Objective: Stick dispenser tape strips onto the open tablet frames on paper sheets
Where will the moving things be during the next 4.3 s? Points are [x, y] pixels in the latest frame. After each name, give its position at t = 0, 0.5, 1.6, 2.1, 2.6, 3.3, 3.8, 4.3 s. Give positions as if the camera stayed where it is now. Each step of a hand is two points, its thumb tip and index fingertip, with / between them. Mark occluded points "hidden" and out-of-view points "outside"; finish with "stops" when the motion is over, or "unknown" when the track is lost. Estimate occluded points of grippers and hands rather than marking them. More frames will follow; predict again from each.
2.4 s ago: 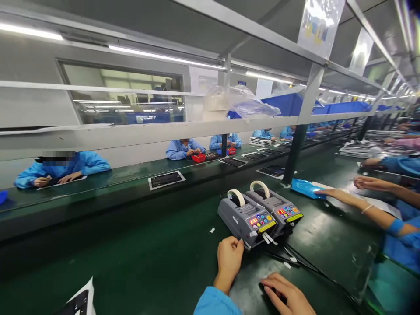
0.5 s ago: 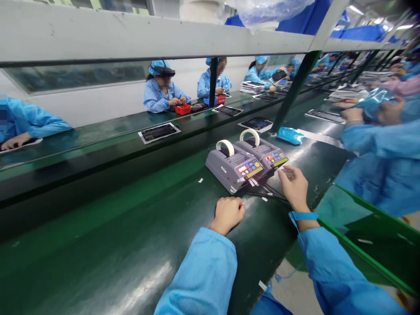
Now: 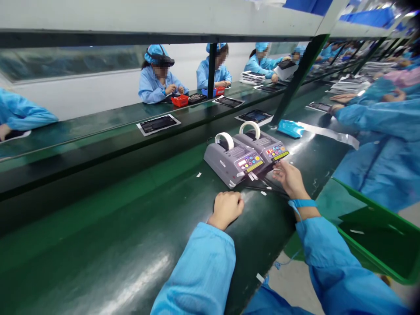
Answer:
left hand: [241, 201]/[240, 204] [241, 201]/[239, 204] [242, 201]/[240, 204] [242, 201]/[240, 204] [236, 194]/[233, 198] [232, 192]/[230, 196] [232, 193]/[231, 197] [205, 169]/[206, 178]
right hand: [278, 162]/[275, 161] [276, 163]/[270, 164] [278, 164]/[272, 165] [280, 167]/[276, 167] [250, 192]/[256, 198] [250, 191]/[256, 199] [249, 192]/[255, 197] [249, 192]/[256, 201]

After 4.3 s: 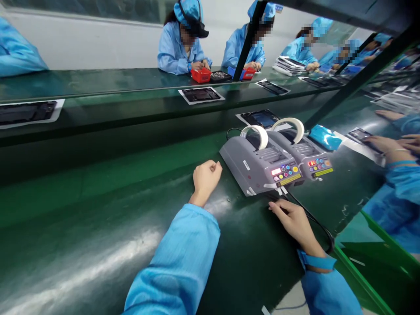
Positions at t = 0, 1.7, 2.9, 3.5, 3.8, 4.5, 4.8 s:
open tablet frame on white paper sheet: [261, 119] [249, 117] [224, 264] [205, 264] stops
white tape strip: hidden hidden [281, 190] [281, 190] [281, 190] [219, 239] [172, 225]
white tape strip: hidden hidden [285, 189] [285, 189] [285, 190] [223, 237] [175, 222]
left hand: [219, 164]/[218, 174] [233, 114]/[232, 119] [169, 247]/[168, 232] [157, 260]/[161, 246] [160, 279]/[164, 272] [162, 265]/[168, 262] [164, 230]/[166, 219]

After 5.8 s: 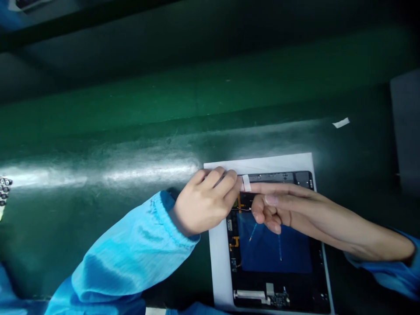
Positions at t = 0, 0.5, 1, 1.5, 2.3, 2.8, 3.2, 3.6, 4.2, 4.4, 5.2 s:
open tablet frame on white paper sheet: [274, 241] [274, 241] [274, 241] [274, 241] [274, 241] [274, 241] [274, 241] [261, 231] [273, 250] stops
white tape strip: [239, 182] [240, 183] [240, 181] [239, 179] [275, 187] [362, 207] [366, 263] [303, 211] [277, 195] [274, 194] [243, 189]
white tape strip: [247, 183] [292, 222] [302, 218] [277, 204] [268, 201] [300, 199] outside [370, 196] [318, 182] [317, 186] [256, 198]
left hand: [233, 189]/[239, 179] [230, 197]/[238, 186] [245, 198]/[238, 191] [240, 194]/[238, 191] [241, 143]/[235, 148] unknown
right hand: [264, 197]/[237, 191] [313, 242]/[275, 230] [304, 244]/[283, 225] [284, 222]/[268, 210] [274, 217]/[264, 202] [297, 220]/[286, 203] [354, 271]/[409, 237] [311, 215]/[334, 190] [285, 199]/[284, 185] [283, 200]/[284, 178] [257, 200]/[242, 182]

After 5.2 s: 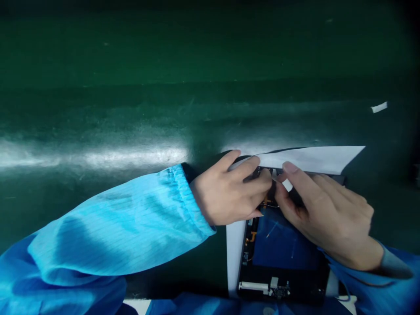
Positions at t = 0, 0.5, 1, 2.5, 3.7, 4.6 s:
white tape strip: [287, 185] [285, 183] [284, 192] [351, 310] [279, 204] [265, 200]
left hand: [264, 211]/[260, 192] [265, 209]/[261, 189] [265, 213]/[270, 184] outside/[340, 304] [260, 214]/[270, 198] [262, 211]/[272, 199]
right hand: [280, 187]/[288, 163] [279, 183]/[284, 162] [286, 192]/[291, 173] [365, 313]/[352, 313] [291, 215]/[285, 212] [280, 210]/[279, 210]

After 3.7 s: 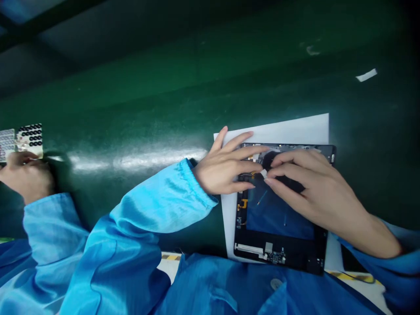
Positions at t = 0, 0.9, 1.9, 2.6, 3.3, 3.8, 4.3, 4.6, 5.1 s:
white tape strip: hidden hidden hidden hidden hidden hidden [378, 187] [397, 178] [407, 175]
left hand: [251, 186]/[260, 173] [253, 183]/[263, 173] [253, 183]/[261, 174] [256, 187]/[254, 175] [244, 182]/[262, 171] [245, 175]/[265, 171] [296, 183]/[290, 176] [336, 179]/[312, 173] [318, 165]/[310, 166]
right hand: [270, 180]/[267, 179] [262, 178]/[264, 179] [263, 169]/[275, 177] [259, 169]/[278, 178] [337, 197]/[324, 194] unknown

